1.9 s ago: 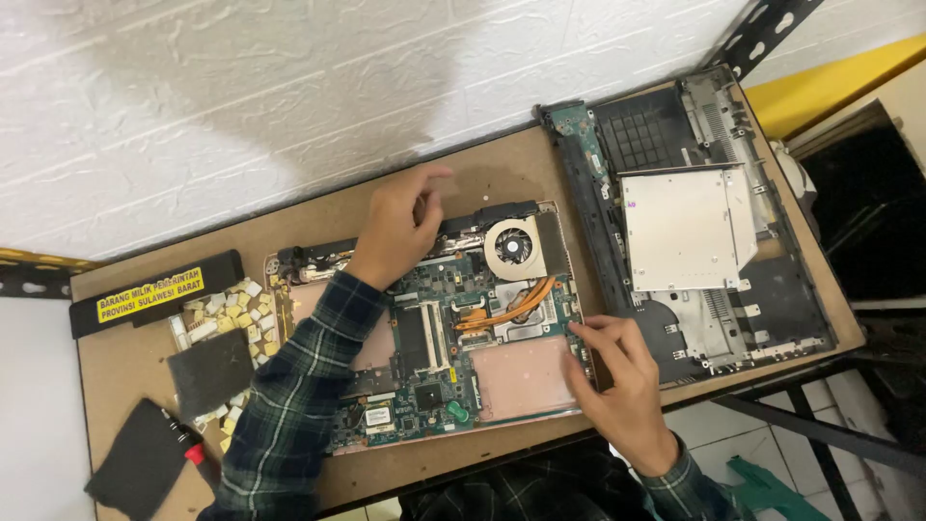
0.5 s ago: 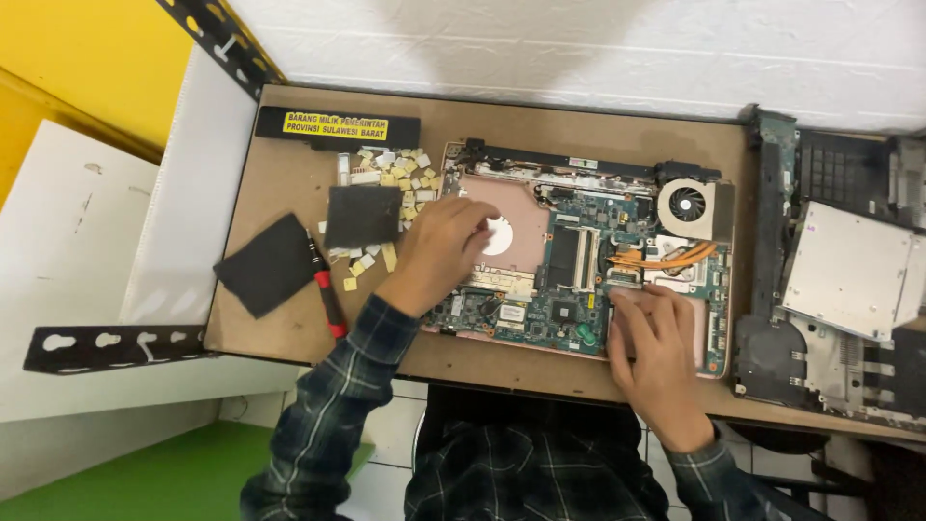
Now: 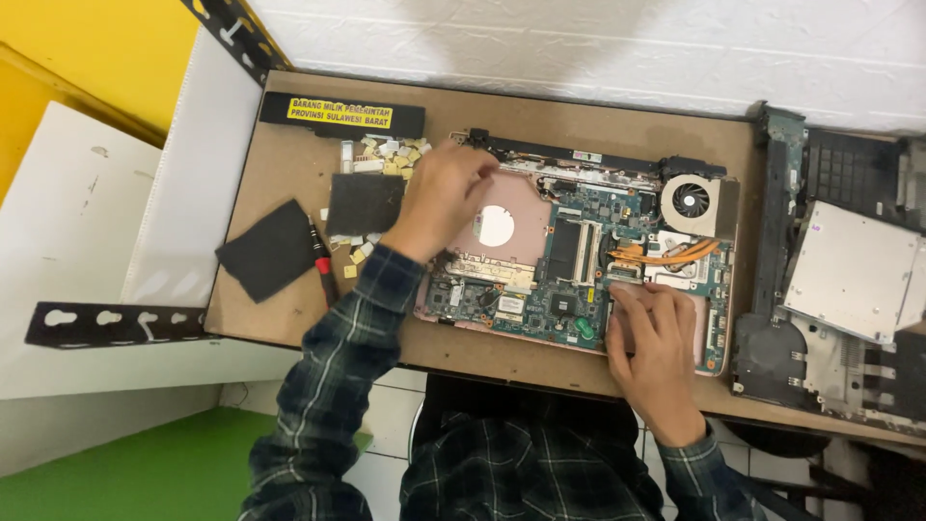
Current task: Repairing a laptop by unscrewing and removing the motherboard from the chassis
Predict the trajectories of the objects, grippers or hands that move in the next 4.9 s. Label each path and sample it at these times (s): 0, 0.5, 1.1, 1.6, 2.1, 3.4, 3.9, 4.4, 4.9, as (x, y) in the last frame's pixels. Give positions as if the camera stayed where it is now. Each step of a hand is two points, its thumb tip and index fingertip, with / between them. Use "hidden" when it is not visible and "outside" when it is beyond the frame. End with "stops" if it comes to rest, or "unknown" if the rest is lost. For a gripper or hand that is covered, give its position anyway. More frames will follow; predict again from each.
red and black screwdriver: (324, 268) (324, 268) (324, 268) (324, 268) (324, 268) (324, 268) (337, 282) (335, 315) (354, 338)
dark grey square cover panel: (366, 204) (366, 204) (366, 204) (366, 204) (395, 214) (329, 185) stops
left hand: (490, 178)/(497, 176) (532, 209)/(532, 205) (399, 192)/(407, 184) (388, 247)/(386, 248) (369, 210)/(359, 219) (332, 235)/(313, 247) (330, 274)/(338, 260) (367, 308)/(346, 320) (379, 351)/(361, 343)
right hand: (612, 318)/(614, 293) (619, 323)/(620, 295) stops

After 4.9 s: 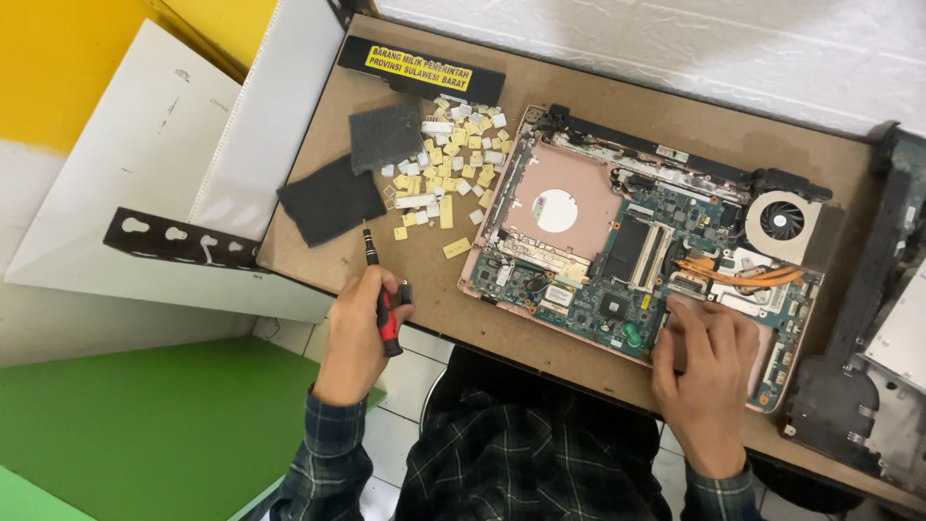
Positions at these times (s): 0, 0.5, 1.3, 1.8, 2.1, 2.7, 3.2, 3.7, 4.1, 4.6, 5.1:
red and black screwdriver: (382, 294) (363, 263) (431, 301) (460, 360) (462, 338) (482, 358) (465, 352) (456, 338) (461, 334) (457, 335) (374, 292)
small black plastic piece: (405, 292) (400, 273) (483, 304) (541, 339) (535, 334) (538, 339) (543, 338) (534, 336) (544, 338) (528, 341) (439, 284)
left hand: (408, 310)/(393, 298) (399, 271)/(379, 259) (482, 310)/(450, 299) (519, 366)/(496, 351) (521, 342)/(485, 327) (525, 349)/(510, 366) (527, 344)/(488, 338) (517, 331)/(481, 322) (527, 343)/(486, 325) (517, 336)/(482, 324) (437, 285)/(405, 280)
right hand: (665, 331)/(672, 301) (667, 330)/(672, 300) (660, 335)/(661, 313) (556, 334)/(545, 327) (550, 330)/(547, 302) (561, 343)/(543, 304) (558, 344)/(563, 305) (556, 345)/(560, 299) (552, 350)/(563, 348) (537, 347)/(554, 303) (533, 346)/(541, 313)

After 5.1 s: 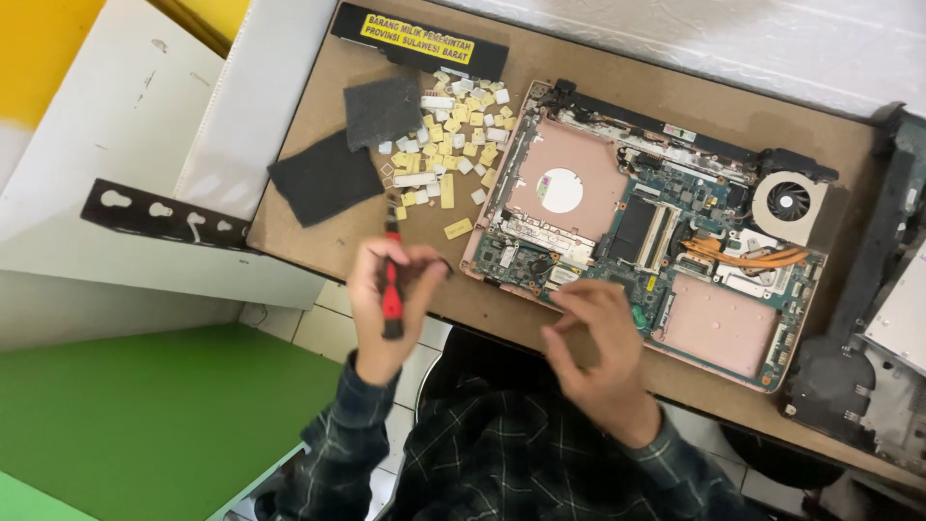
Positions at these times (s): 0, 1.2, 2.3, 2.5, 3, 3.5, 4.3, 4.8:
red and black screwdriver: (392, 269) (396, 248) (467, 249) (474, 251) (465, 274) (469, 274) (459, 271) (461, 267)
small black plastic piece: (446, 266) (442, 244) (494, 259) (492, 266) (490, 282) (490, 275) (485, 271) (485, 267)
left hand: (442, 267)/(410, 262) (436, 240)/(411, 244) (500, 259)/(482, 237) (499, 260)/(482, 235) (507, 279)/(480, 277) (504, 270)/(478, 276) (500, 274)/(472, 271) (501, 270)/(473, 267)
right hand: (543, 330)/(553, 296) (505, 245)/(502, 239) (528, 280)/(524, 261) (527, 279)/(523, 260) (529, 284)/(522, 258) (530, 283)/(525, 258) (530, 280)/(526, 244) (530, 280)/(522, 248)

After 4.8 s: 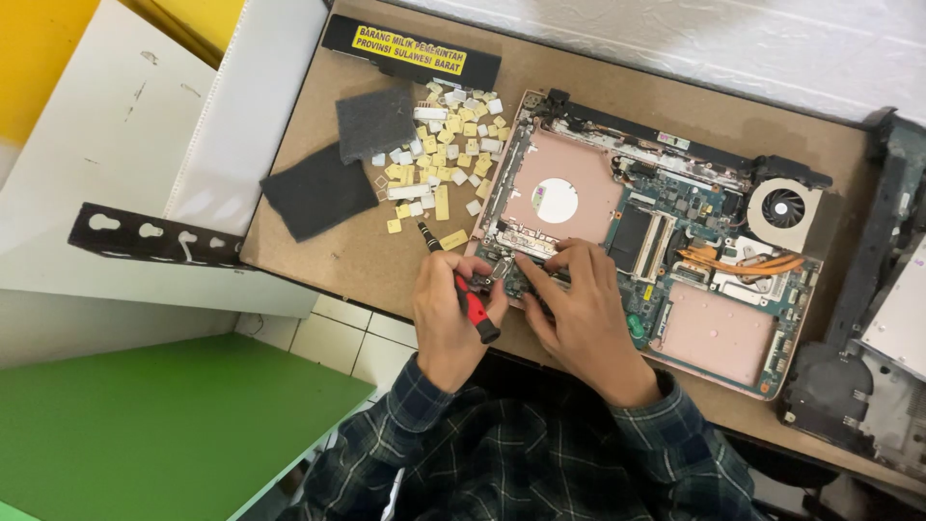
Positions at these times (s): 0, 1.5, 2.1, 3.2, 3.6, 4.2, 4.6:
red and black screwdriver: (457, 281) (447, 283) (430, 285) (462, 293) (464, 289) (432, 288) (478, 291)
small black plastic piece: (482, 281) (470, 282) (454, 278) (486, 278) (497, 278) (468, 264) (510, 279)
left hand: (498, 283)/(470, 282) (483, 271)/(458, 282) (465, 268)/(441, 288) (489, 278)/(479, 301) (501, 282)/(481, 301) (469, 271)/(450, 292) (512, 284)/(495, 301)
right hand: (528, 292)/(519, 260) (533, 278)/(513, 252) stops

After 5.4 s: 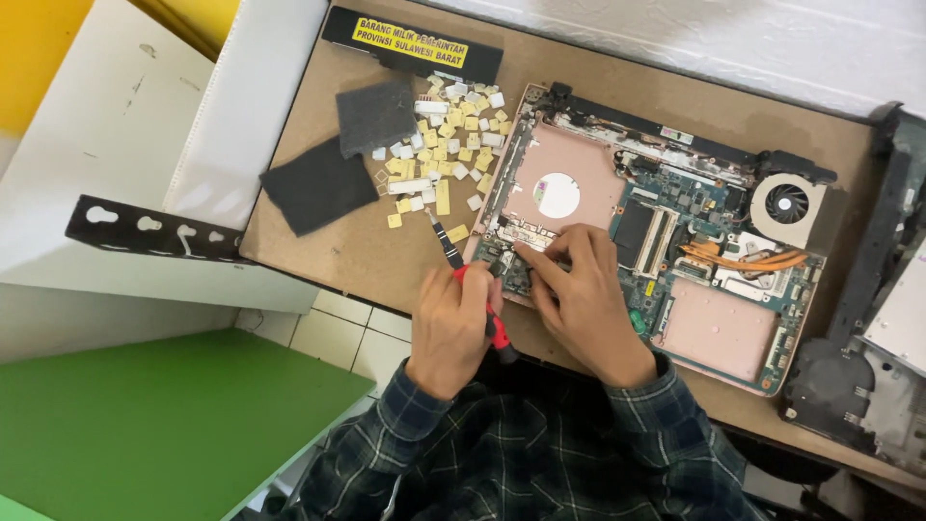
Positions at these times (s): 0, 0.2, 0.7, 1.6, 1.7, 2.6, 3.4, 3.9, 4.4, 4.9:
red and black screwdriver: (472, 289) (474, 285) (477, 282) (486, 273) (487, 273) (463, 264) (464, 261) (464, 259) stops
left hand: (494, 277)/(487, 280) (496, 273)/(488, 271) (499, 269)/(492, 273) (506, 270)/(496, 270) (508, 271)/(497, 271) (499, 273)/(477, 262) (496, 268)/(474, 251) stops
right hand: (538, 270)/(517, 251) (538, 268)/(518, 255) (539, 270)/(520, 254) (537, 272)/(521, 254) (537, 272)/(521, 254) (524, 267)/(517, 253) (504, 268)/(514, 253) stops

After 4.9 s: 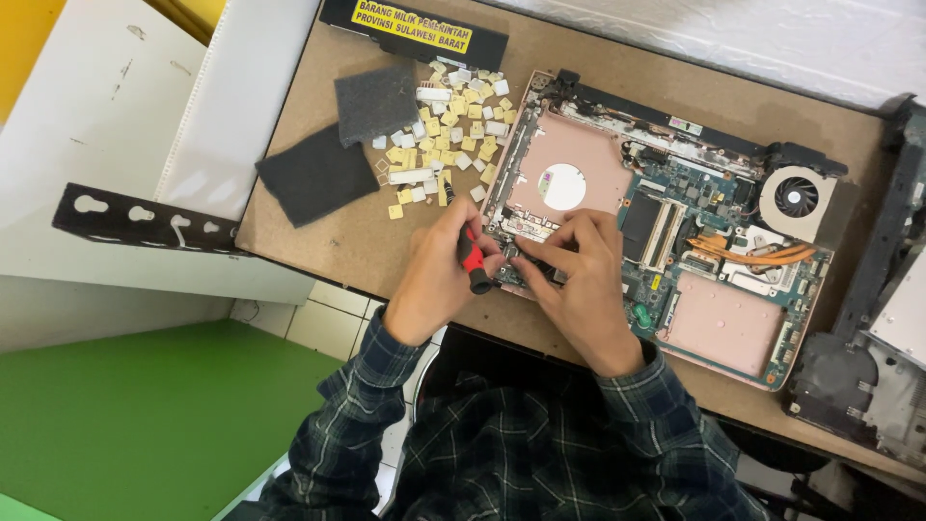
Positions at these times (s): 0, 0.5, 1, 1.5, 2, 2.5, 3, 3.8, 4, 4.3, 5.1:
red and black screwdriver: (467, 246) (475, 255) (484, 265) (479, 278) (481, 273) (490, 267) (517, 269) (491, 283) (493, 283) (487, 279) (482, 275)
left hand: (501, 262)/(480, 237) (504, 265)/(490, 247) (503, 263)/(499, 260) (512, 280)/(490, 275) (514, 271)/(495, 272) (521, 261)/(503, 265) (513, 252)/(520, 260) (518, 265)/(507, 264) (514, 264)/(506, 262) (515, 260)/(501, 277) (512, 264)/(497, 275)
right hand: (516, 259)/(520, 245) (515, 265)/(519, 243) (516, 261)/(520, 242) (511, 262)/(520, 242) (517, 246)/(523, 243) (527, 246)/(526, 243) (529, 252)/(529, 244) (528, 252)/(524, 246) (530, 253)/(522, 245) (539, 255)/(527, 251) (534, 267)/(515, 255)

